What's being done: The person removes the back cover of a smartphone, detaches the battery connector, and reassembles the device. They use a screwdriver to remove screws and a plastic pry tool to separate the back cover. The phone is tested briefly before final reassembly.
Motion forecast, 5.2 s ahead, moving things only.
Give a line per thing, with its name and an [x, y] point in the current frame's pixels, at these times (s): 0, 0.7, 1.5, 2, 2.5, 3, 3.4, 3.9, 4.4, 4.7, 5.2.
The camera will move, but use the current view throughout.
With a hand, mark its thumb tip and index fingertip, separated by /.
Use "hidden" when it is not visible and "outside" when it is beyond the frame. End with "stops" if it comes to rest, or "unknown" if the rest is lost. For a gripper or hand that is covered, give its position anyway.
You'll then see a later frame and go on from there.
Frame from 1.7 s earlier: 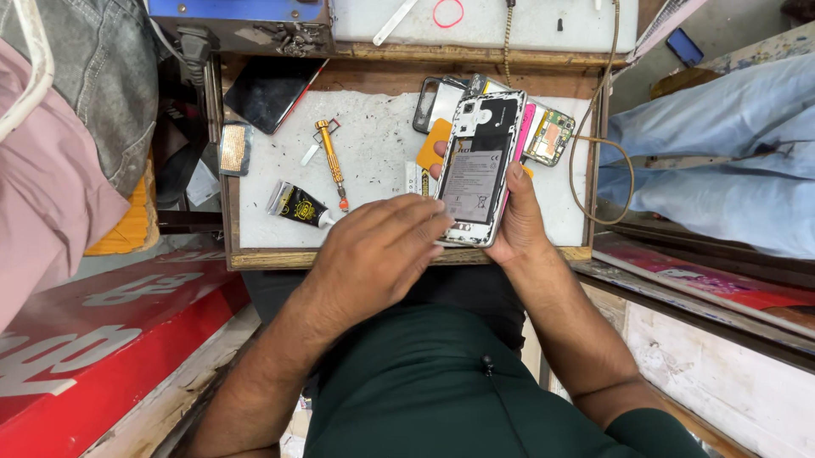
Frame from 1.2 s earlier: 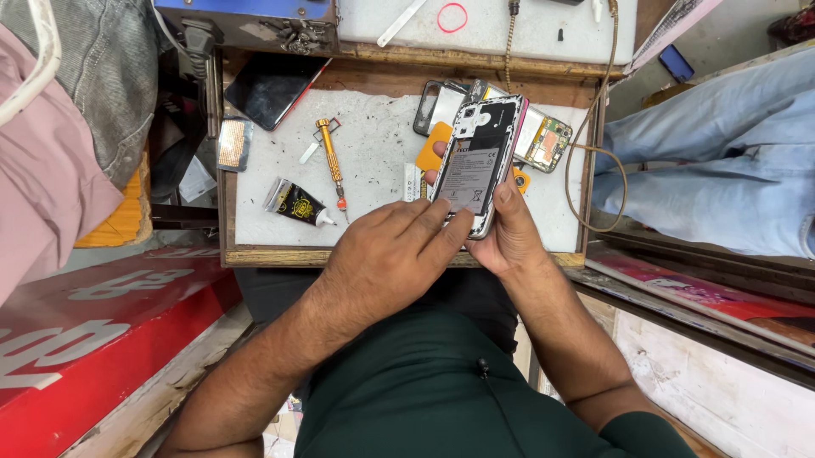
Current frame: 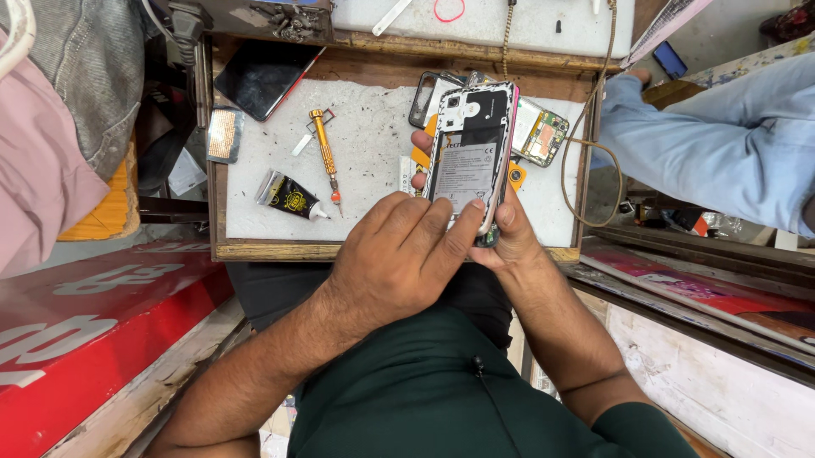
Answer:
opened smartphone with exposed battery: [470, 159] [506, 175] [515, 177] [541, 168] [559, 171] [567, 168] [568, 167] [566, 167] [565, 163] [550, 163] [539, 160]
gold precision screwdriver: [329, 159] [327, 157] [316, 157] [415, 344] [413, 333] [389, 328] [390, 322] [384, 312] [419, 302] [424, 296] [438, 297]
left hand: [458, 235]/[474, 203] [334, 156]/[320, 126] [314, 166]/[258, 112] [431, 356]/[359, 392] [427, 349]/[352, 361] [410, 337]/[331, 329] [411, 336]/[337, 328] [401, 323]/[323, 309] [416, 317]/[404, 303] [453, 306]/[413, 291] [441, 301]/[427, 305]
right hand: [507, 210]/[446, 130] [559, 245]/[500, 121] [545, 250]/[498, 118] [502, 255]/[540, 112] [506, 258]/[562, 118] [503, 255]/[565, 119] [504, 254]/[569, 118] [504, 254]/[572, 117] [508, 245]/[568, 112] [491, 247]/[553, 114] [484, 245]/[542, 111]

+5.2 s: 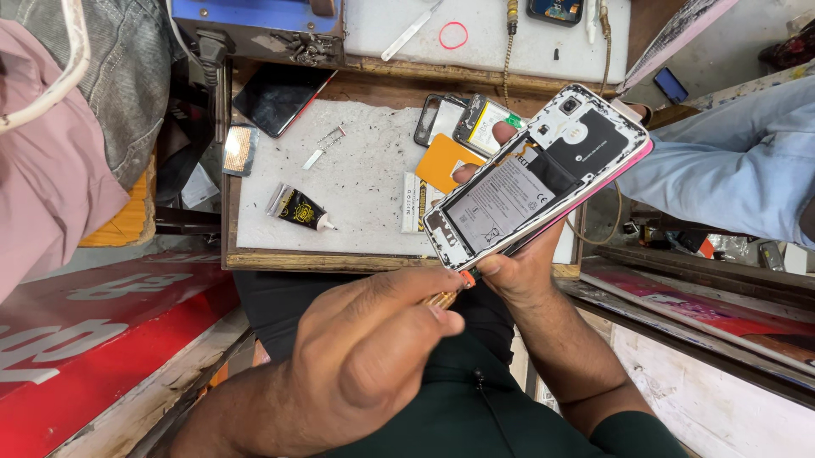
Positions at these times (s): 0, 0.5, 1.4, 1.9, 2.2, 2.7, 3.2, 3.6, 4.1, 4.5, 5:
opened smartphone with exposed battery: [536, 178] [533, 175] [533, 178] [534, 177] [524, 178] [526, 176] [515, 179] [491, 179] [489, 185] [489, 188] [477, 188]
gold precision screwdriver: [437, 302] [437, 327] [423, 313] [427, 306] [425, 331] [428, 335] [365, 391] [405, 297] [413, 305] [413, 314] [398, 314]
left hand: [441, 308]/[426, 307] [474, 331]/[454, 325] [458, 331]/[396, 334] [443, 303]/[419, 310] [453, 335]/[424, 343] [468, 333]/[424, 346] [403, 349]/[413, 341] [450, 290]/[449, 246] [448, 287]/[451, 255] [459, 288]/[458, 255] [441, 278]/[442, 245]
right hand: [484, 257]/[540, 132] [483, 258]/[534, 133] [489, 261]/[532, 131] [485, 261]/[527, 136] [480, 266]/[519, 136] [481, 258]/[519, 133] [498, 262]/[501, 133] [553, 234]/[464, 143] [550, 239]/[460, 143] [552, 239]/[462, 140] [509, 231]/[437, 165]

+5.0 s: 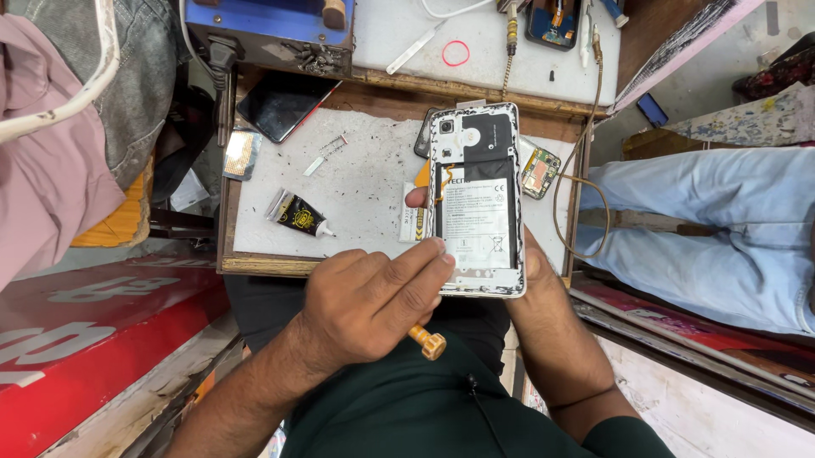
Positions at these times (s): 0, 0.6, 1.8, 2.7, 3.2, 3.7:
opened smartphone with exposed battery: [476, 200] [497, 187] [469, 209] [521, 187] [522, 185] [524, 229]
gold precision screwdriver: [400, 321] [345, 293] [392, 250] [378, 341] [371, 327] [311, 183]
left hand: [442, 286]/[444, 254] [378, 321]/[374, 251] [423, 264]/[365, 198] [418, 360]/[358, 344] [400, 332]/[322, 346] [306, 195]/[328, 179]
right hand: [508, 242]/[437, 177] [509, 264]/[469, 157] [479, 302]/[417, 190] [506, 270]/[495, 151] [497, 265]/[487, 153] [538, 278]/[512, 201]

